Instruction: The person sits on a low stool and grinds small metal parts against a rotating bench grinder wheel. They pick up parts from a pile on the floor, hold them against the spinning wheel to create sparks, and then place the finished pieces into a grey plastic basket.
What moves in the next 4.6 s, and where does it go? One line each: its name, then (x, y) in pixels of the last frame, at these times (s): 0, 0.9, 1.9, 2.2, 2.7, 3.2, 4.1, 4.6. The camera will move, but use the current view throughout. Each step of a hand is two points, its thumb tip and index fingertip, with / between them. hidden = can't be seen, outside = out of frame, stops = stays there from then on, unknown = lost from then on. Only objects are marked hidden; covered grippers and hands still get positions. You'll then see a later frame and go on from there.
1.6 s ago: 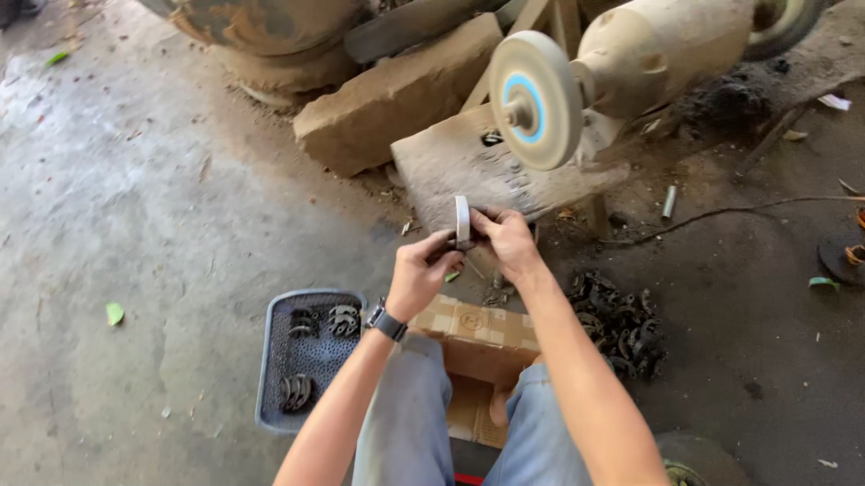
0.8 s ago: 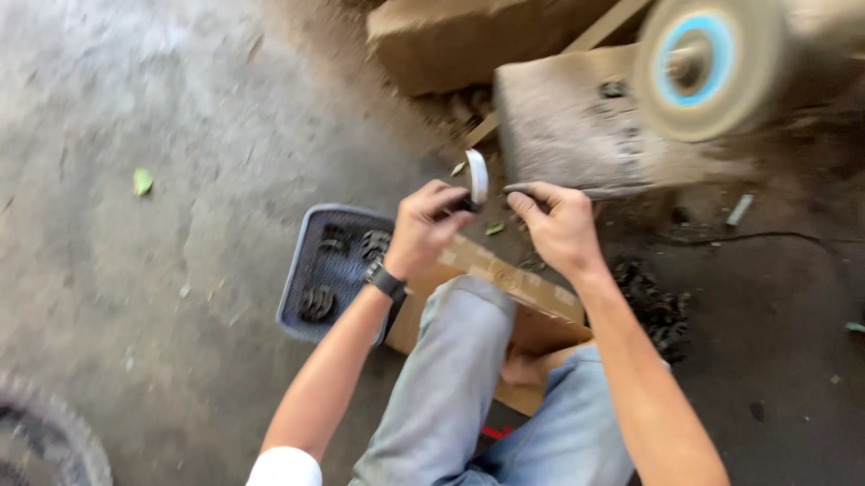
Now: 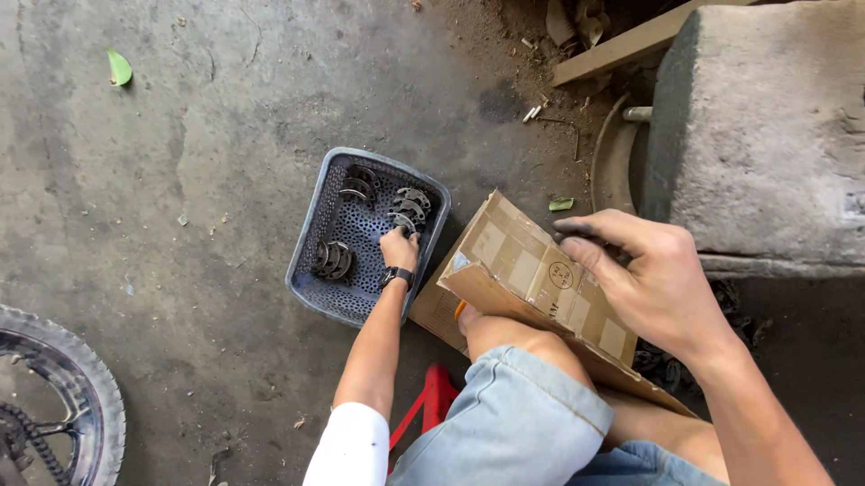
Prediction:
curved metal brake shoe: (404, 223) (399, 271) stops
curved metal brake shoe: hidden hidden hidden (676, 368) (664, 374) (683, 404) (794, 452) (829, 327)
left hand: (417, 234)/(407, 228) (547, 202)/(541, 177) outside (811, 465)/(828, 434) (815, 460)/(832, 433) (825, 460)/(845, 435) outside (826, 365)/(798, 343)
right hand: (569, 248)/(563, 222) (627, 332)/(620, 297) (643, 403)/(647, 403) (679, 383)/(689, 374) (664, 378)/(674, 373) (680, 399)/(687, 403) (800, 456)/(805, 447) (858, 338)/(849, 317)

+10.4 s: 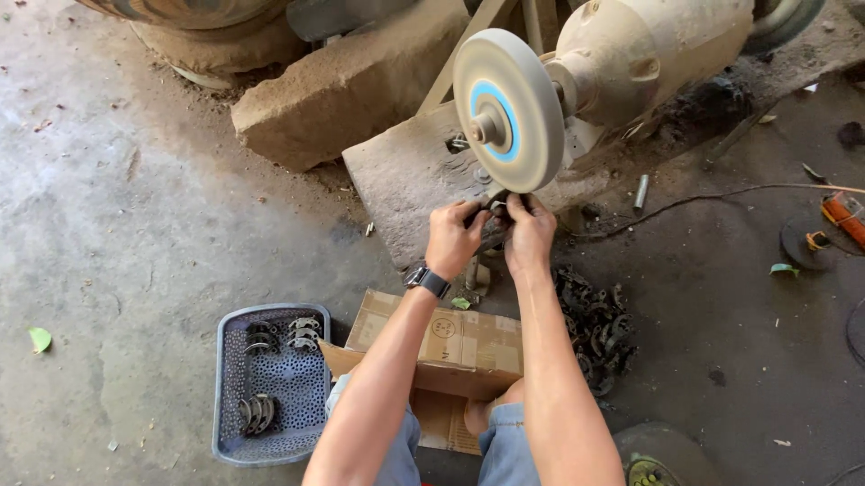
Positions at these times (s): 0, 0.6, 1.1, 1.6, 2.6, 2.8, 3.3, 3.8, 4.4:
curved metal brake shoe: (493, 197) (479, 202) (480, 198) (475, 196) (502, 198) (501, 196) (492, 198) (502, 197) (486, 192)
left hand: (487, 213)/(482, 207) (466, 221)/(462, 214) (469, 219)/(463, 212) (461, 216)/(459, 207) (498, 198)/(494, 191) (492, 200)/(489, 194) (476, 208)/(472, 200) (491, 205)/(486, 197) (476, 202)/(472, 196)
right hand: (512, 193)/(508, 185) (490, 200)/(485, 191) (491, 195)/(486, 189) (490, 195)/(482, 189) (524, 198)/(517, 193) (521, 197)/(515, 192) (509, 201)/(502, 199) (522, 198)/(517, 195) (508, 193)/(504, 188)

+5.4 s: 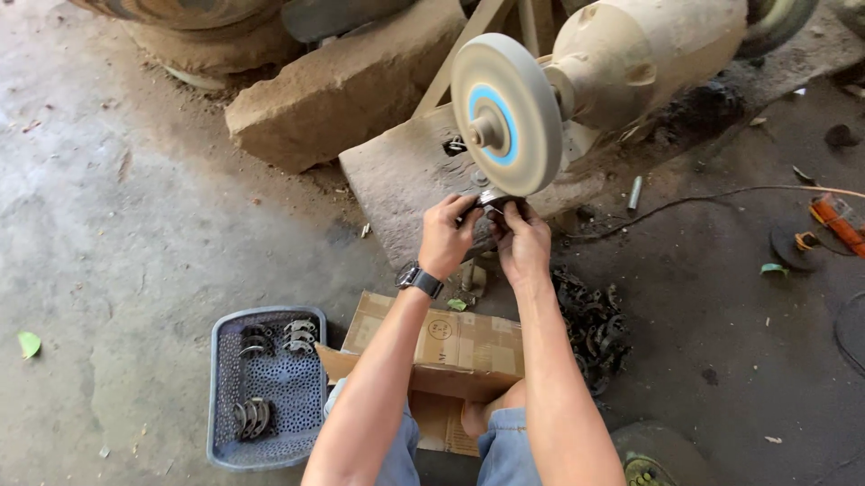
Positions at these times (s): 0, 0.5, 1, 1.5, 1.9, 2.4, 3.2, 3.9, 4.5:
curved metal brake shoe: (492, 198) (501, 198) (491, 193) (494, 197) (493, 201) (482, 201) (481, 198) (524, 208) (500, 203)
left hand: (479, 210)/(478, 197) (484, 212)/(480, 200) (477, 213)/(474, 203) (483, 218)/(480, 209) (480, 221)/(477, 217) (467, 223)/(465, 212) (470, 218)/(466, 209) (505, 206)/(500, 204) (489, 218)/(486, 215)
right hand: (510, 202)/(505, 195) (513, 206)/(508, 199) (507, 194)/(503, 186) (511, 199)/(508, 191) (506, 199)/(501, 195) (494, 203)/(489, 200) (498, 197)/(492, 190) (538, 210)/(525, 207) (521, 200)/(511, 202)

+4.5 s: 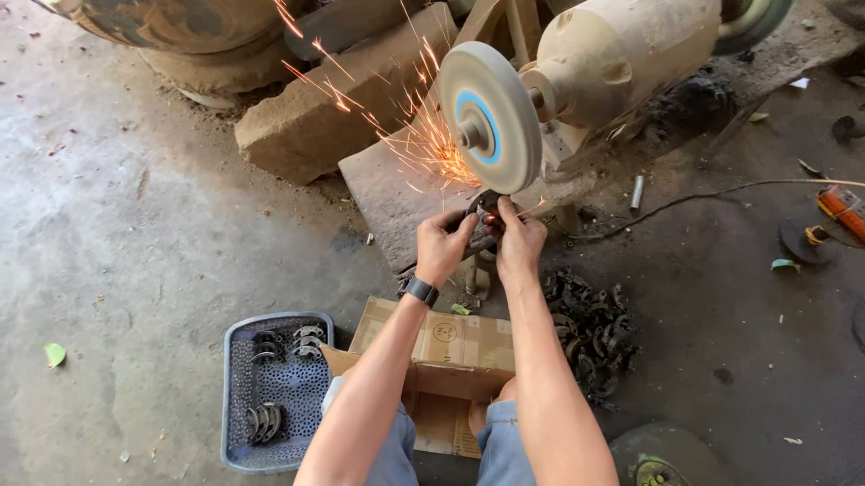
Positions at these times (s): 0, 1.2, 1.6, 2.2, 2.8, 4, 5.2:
curved metal brake shoe: (484, 203) (476, 198) (439, 218) (330, 277) (223, 362) hidden hidden
left hand: (473, 217)/(471, 214) (460, 212)/(459, 204) (428, 243)/(425, 233) (337, 305)/(340, 286) (247, 363)/(242, 366) (438, 281)/(441, 264) (553, 305)/(554, 282)
right hand: (504, 199)/(495, 201) (495, 197)/(488, 194) (453, 206)/(443, 208) (354, 264)/(352, 270) (241, 311)/(238, 305) (485, 258)/(481, 254) (554, 321)/(569, 324)

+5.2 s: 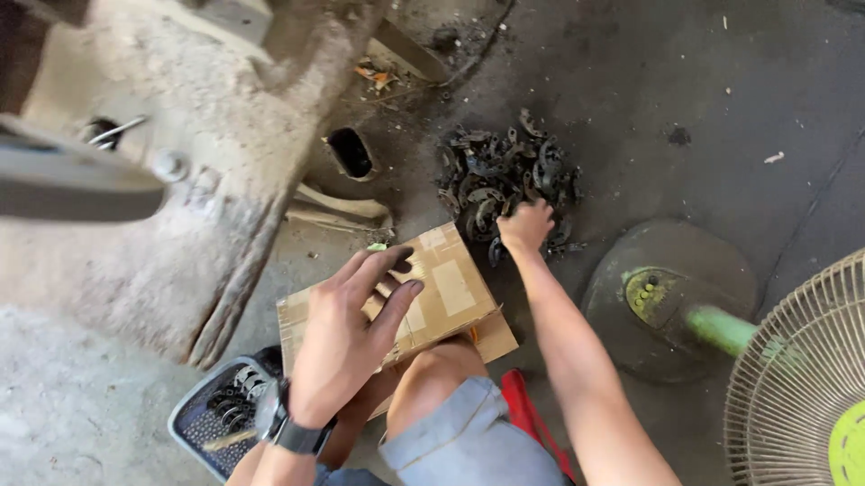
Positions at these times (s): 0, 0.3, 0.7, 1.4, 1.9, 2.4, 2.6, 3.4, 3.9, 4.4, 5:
curved metal brake shoe: (532, 204) (498, 197) (289, 216) (245, 194) (243, 190) (234, 195) (226, 196) (232, 196) (228, 198) (232, 210) (245, 199)
left hand: (416, 288)/(406, 249) (383, 273)/(380, 238) (278, 249)/(279, 229) (219, 229)/(209, 217) (218, 220)/(208, 214) (210, 223)/(199, 213) (206, 233)/(195, 220) (220, 236)/(209, 222) (221, 240)/(215, 233) (228, 247)/(220, 235) (222, 236)/(211, 227)
right hand: (502, 220)/(519, 214) (509, 191)/(506, 189) (305, 189)/(308, 198) (287, 167)/(280, 163) (289, 160)/(276, 160) (280, 162)/(269, 164) (268, 168)/(257, 171) (267, 167)/(259, 162) (257, 174)/(251, 171) (263, 181)/(254, 176) (283, 165)/(275, 165)

